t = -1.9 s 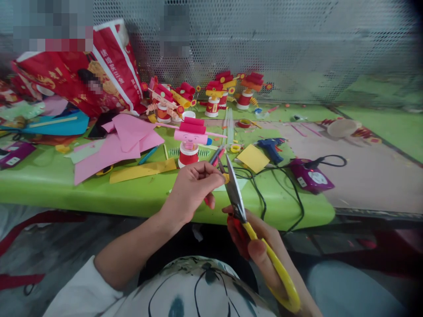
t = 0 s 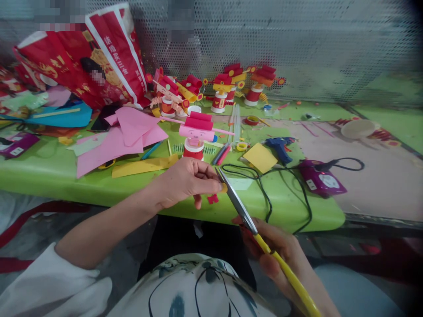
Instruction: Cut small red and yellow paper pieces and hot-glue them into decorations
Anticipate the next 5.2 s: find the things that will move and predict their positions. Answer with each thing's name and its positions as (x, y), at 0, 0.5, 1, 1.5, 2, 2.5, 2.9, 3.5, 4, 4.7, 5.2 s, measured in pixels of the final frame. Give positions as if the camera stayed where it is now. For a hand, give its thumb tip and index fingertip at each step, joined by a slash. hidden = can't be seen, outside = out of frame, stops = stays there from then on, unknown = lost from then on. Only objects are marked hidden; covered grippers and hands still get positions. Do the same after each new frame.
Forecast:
scissors with yellow and red handles: (254, 232) (272, 198) (285, 192) (269, 196) (251, 223) (250, 224) (250, 223) (250, 223) (244, 216) stops
small yellow paper circle: (223, 188) (235, 206) (241, 198) (232, 189) (226, 184) (223, 182) (222, 183) (223, 183) (226, 175) (223, 178) (222, 177)
left hand: (228, 191)/(224, 189) (236, 207)/(233, 210) (241, 209)/(233, 202) (234, 190)/(225, 194) (228, 184)/(219, 186) (225, 184)/(218, 186) (225, 184)/(217, 186) (225, 185)/(218, 187) (229, 176)/(218, 180) (228, 177)/(215, 182) (227, 177)/(214, 183)
right hand: (265, 264)/(233, 226) (237, 208)/(246, 188) (244, 194)/(257, 181) (251, 204)/(246, 187) (261, 246)/(234, 218) (261, 246)/(235, 220) (260, 246)/(228, 222) (256, 243)/(228, 223) (261, 235)/(223, 213) (260, 234)/(222, 219) (257, 232)/(221, 215)

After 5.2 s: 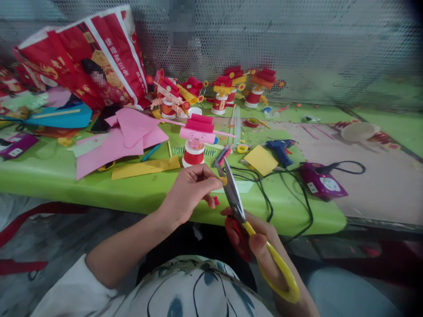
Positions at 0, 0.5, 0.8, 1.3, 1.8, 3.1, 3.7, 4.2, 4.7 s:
scissors with yellow and red handles: (243, 220) (253, 211) (253, 204) (248, 182) (247, 179) (242, 166) stops
small yellow paper circle: (223, 180) (223, 176) (211, 173) (200, 168) (206, 181) (207, 195) (214, 196) (227, 188) (233, 187)
small red paper circle: hidden hidden hidden (206, 174) (194, 194) hidden hidden (218, 190) (226, 185)
left hand: (228, 180)/(215, 186) (227, 184)/(220, 185) (213, 173)/(206, 179) (200, 170)/(203, 169) (207, 182)/(200, 186) (214, 196)/(205, 203) (219, 200)/(216, 199) (222, 191)/(215, 189) (233, 185)/(225, 186)
right hand: (259, 237)/(222, 219) (243, 221)/(235, 205) (244, 212)/(251, 194) (247, 195)/(254, 176) (246, 191)/(254, 175) (210, 195)/(207, 194) (217, 192)/(219, 198) (228, 184)/(228, 192) (233, 183)/(232, 192)

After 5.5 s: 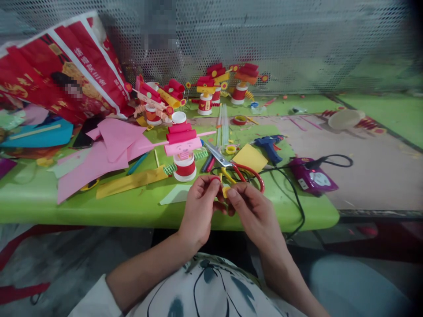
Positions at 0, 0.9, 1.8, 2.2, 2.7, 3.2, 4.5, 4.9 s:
small yellow paper circle: (225, 191) (222, 189) (215, 191) (218, 191) (220, 193) (223, 194) hidden (198, 191)
small red paper circle: (217, 179) (216, 187) (215, 185) (216, 189) (216, 190) (216, 190) (203, 189) (191, 186)
left hand: (223, 177)/(219, 181) (220, 181)/(222, 181) (218, 180)/(221, 177) (219, 181)/(225, 179) (217, 181)/(225, 177) (215, 180)/(224, 177) (204, 182)/(201, 184) (193, 181)/(192, 183)
right hand: (227, 188)/(228, 197) (227, 191)/(223, 189) (224, 194)/(221, 185) (223, 195)/(219, 189) (223, 197)/(223, 192) (223, 197)/(222, 189) (214, 191)/(212, 192) (208, 184)/(212, 186)

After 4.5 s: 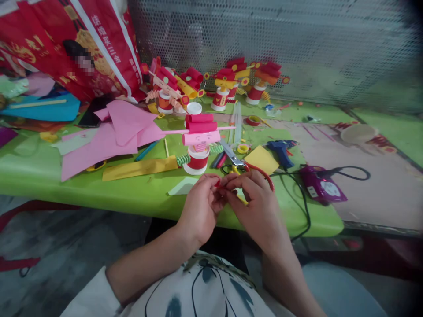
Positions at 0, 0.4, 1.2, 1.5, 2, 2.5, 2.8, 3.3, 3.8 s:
small yellow paper circle: hidden (213, 186) (187, 187) (187, 187) (188, 187) (188, 186) (189, 186) (188, 186) (187, 190)
small yellow paper circle: hidden (222, 178) (213, 173) (210, 172) (210, 172) (210, 172) (210, 172) hidden hidden
small red paper circle: (217, 184) (205, 180) (180, 181) stops
left hand: (220, 177)/(217, 179) (207, 175)/(208, 176) (183, 177)/(180, 179) (183, 177)/(180, 179) (183, 177)/(181, 179) (183, 176)/(182, 178) stops
right hand: (228, 187)/(226, 189) (224, 180)/(228, 182) (214, 169)/(215, 169) (215, 165)/(216, 165) (221, 165)/(213, 161) (222, 164)/(217, 161) (222, 165)/(217, 162) (221, 170)/(211, 165) (278, 187)/(269, 184)

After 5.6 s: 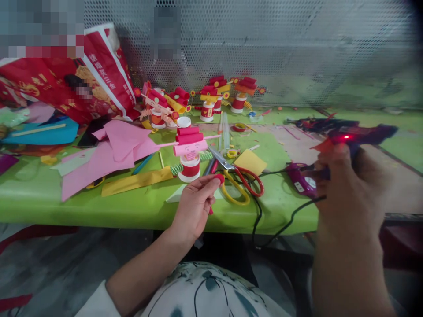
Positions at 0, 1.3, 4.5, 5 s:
small red paper circle: (220, 178) (235, 165) stops
left hand: (224, 179)/(219, 176) (238, 164)/(233, 166) (235, 165)/(232, 162) (233, 166)/(230, 163)

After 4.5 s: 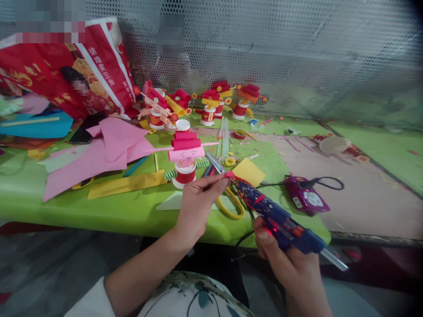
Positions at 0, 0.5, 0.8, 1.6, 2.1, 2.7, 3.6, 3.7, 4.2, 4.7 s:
blue hot glue gun: hidden hidden (307, 224) (265, 193) (262, 193) (244, 191) (239, 190) stops
small red paper circle: (229, 175) (229, 176) (228, 177) (227, 188) (226, 190) (223, 191) (221, 185) (222, 186) (223, 189) (230, 197)
left hand: (232, 177)/(229, 173) (230, 178)/(226, 174) (229, 178)/(226, 175) (225, 188)/(207, 176) (225, 190)/(208, 180) (222, 192)/(207, 184) (222, 187)/(214, 186) (223, 188)/(215, 186) (227, 192)/(214, 182) (234, 199)/(229, 193)

